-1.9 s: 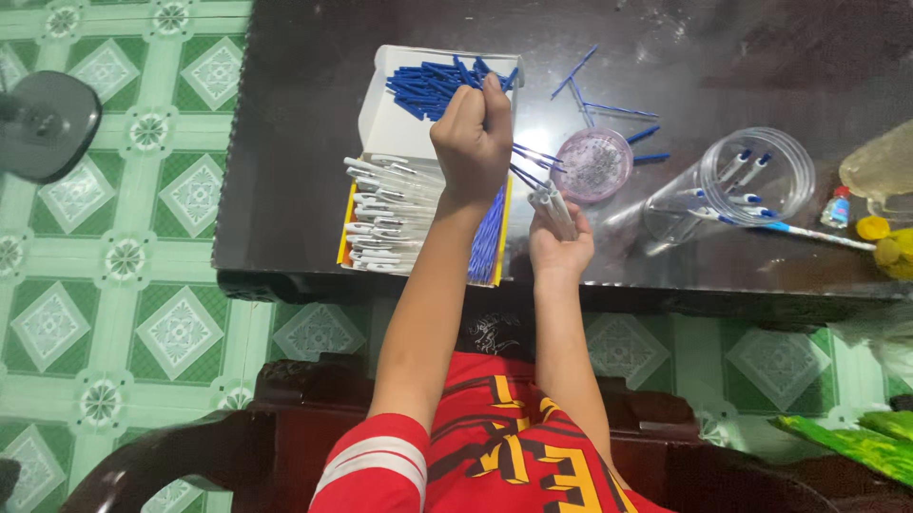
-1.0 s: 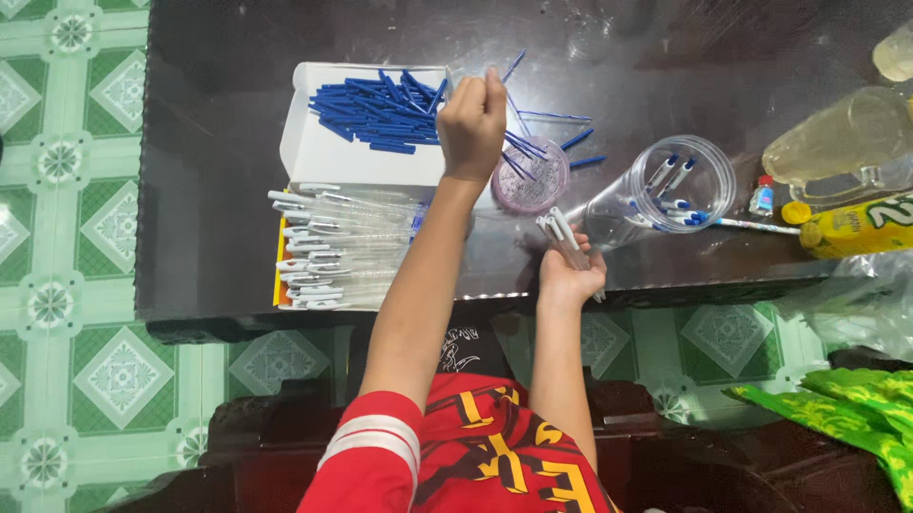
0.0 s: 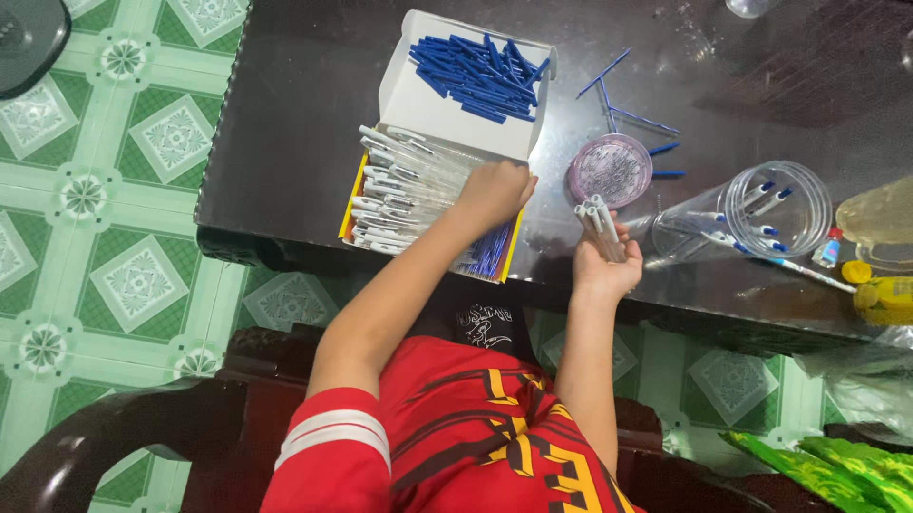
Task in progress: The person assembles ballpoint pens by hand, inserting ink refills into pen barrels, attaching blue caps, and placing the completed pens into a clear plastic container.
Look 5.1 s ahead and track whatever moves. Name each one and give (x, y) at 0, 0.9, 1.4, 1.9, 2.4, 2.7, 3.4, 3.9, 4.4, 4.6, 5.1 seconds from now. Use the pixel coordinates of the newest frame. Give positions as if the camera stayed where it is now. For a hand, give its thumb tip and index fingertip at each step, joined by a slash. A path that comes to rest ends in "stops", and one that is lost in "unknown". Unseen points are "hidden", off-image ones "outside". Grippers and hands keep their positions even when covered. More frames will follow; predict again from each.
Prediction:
bunch of clear empty pen barrels: (603, 231) (676, 167) (665, 143) (820, 235) (823, 278) (870, 300) (875, 338) (620, 255) (405, 263) (385, 229) (402, 237)
white pen with light blue cap: (806, 272) (806, 272) (806, 272) (793, 269) (780, 266) (840, 272) (850, 287) hidden hidden hidden hidden
left hand: (536, 180)/(517, 185) (542, 203)/(527, 186) (546, 202)/(540, 184) (647, 243)/(655, 201) (656, 258)/(680, 219) (665, 242)/(686, 211) (645, 203)/(639, 208) (603, 309)/(578, 279) (367, 230)/(366, 242) (319, 192)/(321, 206) (368, 196)/(347, 189)
right hand: (632, 237)/(627, 237) (673, 143)/(680, 151) (654, 119)/(659, 129) (832, 219)/(788, 221) (809, 240)/(815, 231) (860, 270)/(864, 262) outside (627, 217)/(617, 226) (388, 276)/(403, 270) (432, 245)/(452, 207) (397, 264)/(405, 222)

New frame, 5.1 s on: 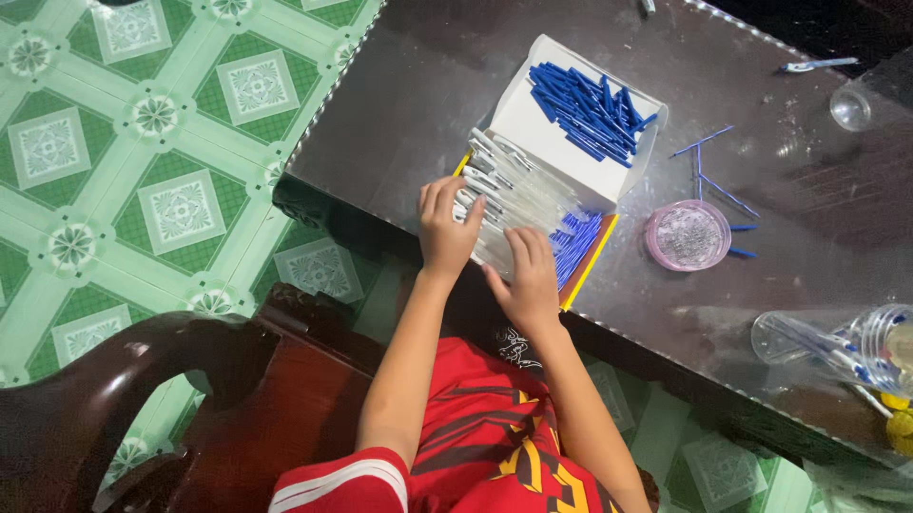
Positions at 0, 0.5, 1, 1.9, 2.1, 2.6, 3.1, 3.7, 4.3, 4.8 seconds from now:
clear plastic jar: (842, 343) (842, 343) (842, 343) (842, 343) (842, 343) (842, 343) (842, 343) (842, 343) (867, 366) (832, 354)
bunch of assembled blue pens: (830, 349) (830, 349) (830, 349) (830, 349) (830, 349) (830, 349) (830, 349) (830, 349) (830, 349) (828, 374)
left hand: (480, 196)/(466, 184) (471, 193)/(463, 188) (476, 199)/(465, 190) (482, 200)/(462, 187) (482, 203)/(460, 187) (485, 206)/(457, 185) (487, 209)/(458, 188) (498, 225)/(472, 205) (827, 446)/(870, 340) (820, 396)/(859, 314)
right hand: (482, 266)/(505, 229) (522, 257)/(551, 229) (538, 274)/(540, 265) (548, 206)/(580, 191) (525, 213)/(554, 188) (510, 201)/(536, 182) (553, 205)/(581, 179) outside (831, 379)/(906, 365) (830, 393)/(849, 396)

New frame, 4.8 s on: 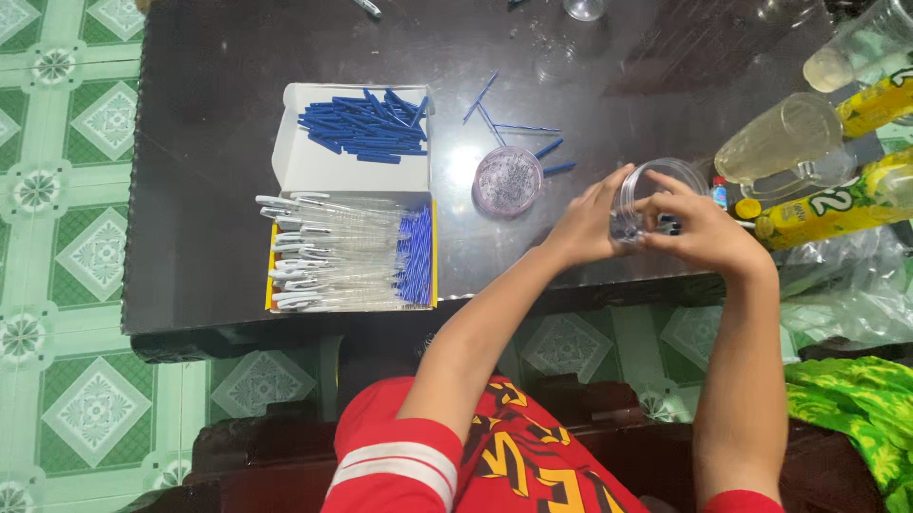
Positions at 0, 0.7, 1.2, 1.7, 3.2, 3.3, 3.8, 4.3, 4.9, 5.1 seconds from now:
clear plastic jar: (653, 204) (591, 214) (593, 261) (614, 253) (590, 198) stops
bunch of assembled blue pens: (659, 222) (602, 240) (631, 295) (664, 287) (451, 351) (421, 360) (443, 351) (451, 379) (434, 364) (421, 339)
left hand: (646, 248)/(631, 167) (582, 247)/(632, 209) (585, 295)/(633, 239) (624, 292)/(663, 230) (417, 237)/(413, 254) (376, 268)/(375, 284) (370, 346)/(404, 311) (434, 331)/(427, 295) (395, 295)/(389, 317) (323, 276)/(338, 308)
right hand: (643, 243)/(654, 237) (577, 260)/(563, 211) (574, 284)/(584, 264) (624, 284)/(634, 280) (445, 357)/(440, 368) (408, 385)/(397, 385) (424, 406)/(437, 401) (438, 436)/(428, 423) (416, 402)/(427, 371) (429, 365)/(435, 336)

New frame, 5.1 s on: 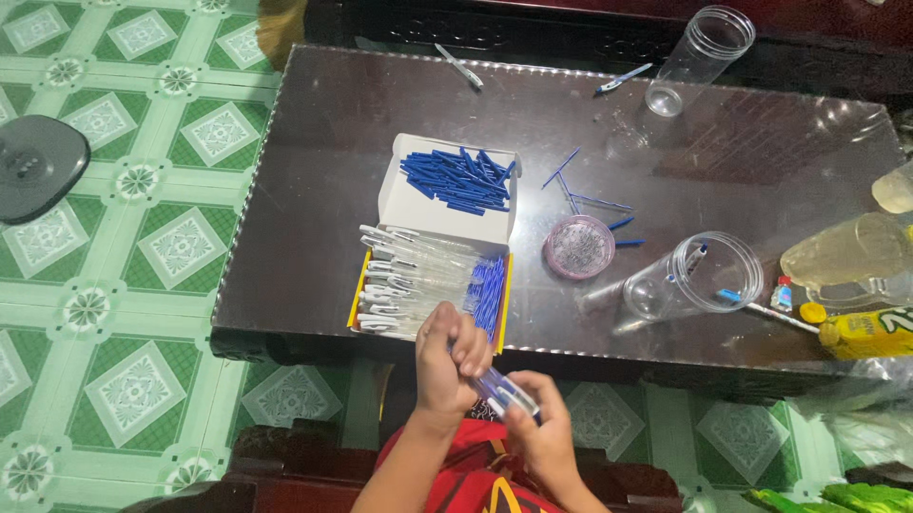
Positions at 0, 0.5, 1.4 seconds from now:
bunch of assembled blue pens: (489, 382) (483, 373) (523, 383)
left hand: (447, 307)/(452, 339) (431, 372)/(442, 392) (521, 430)/(506, 410)
right hand: (511, 408)/(511, 381) (508, 345)/(498, 347) (516, 350)/(532, 363)

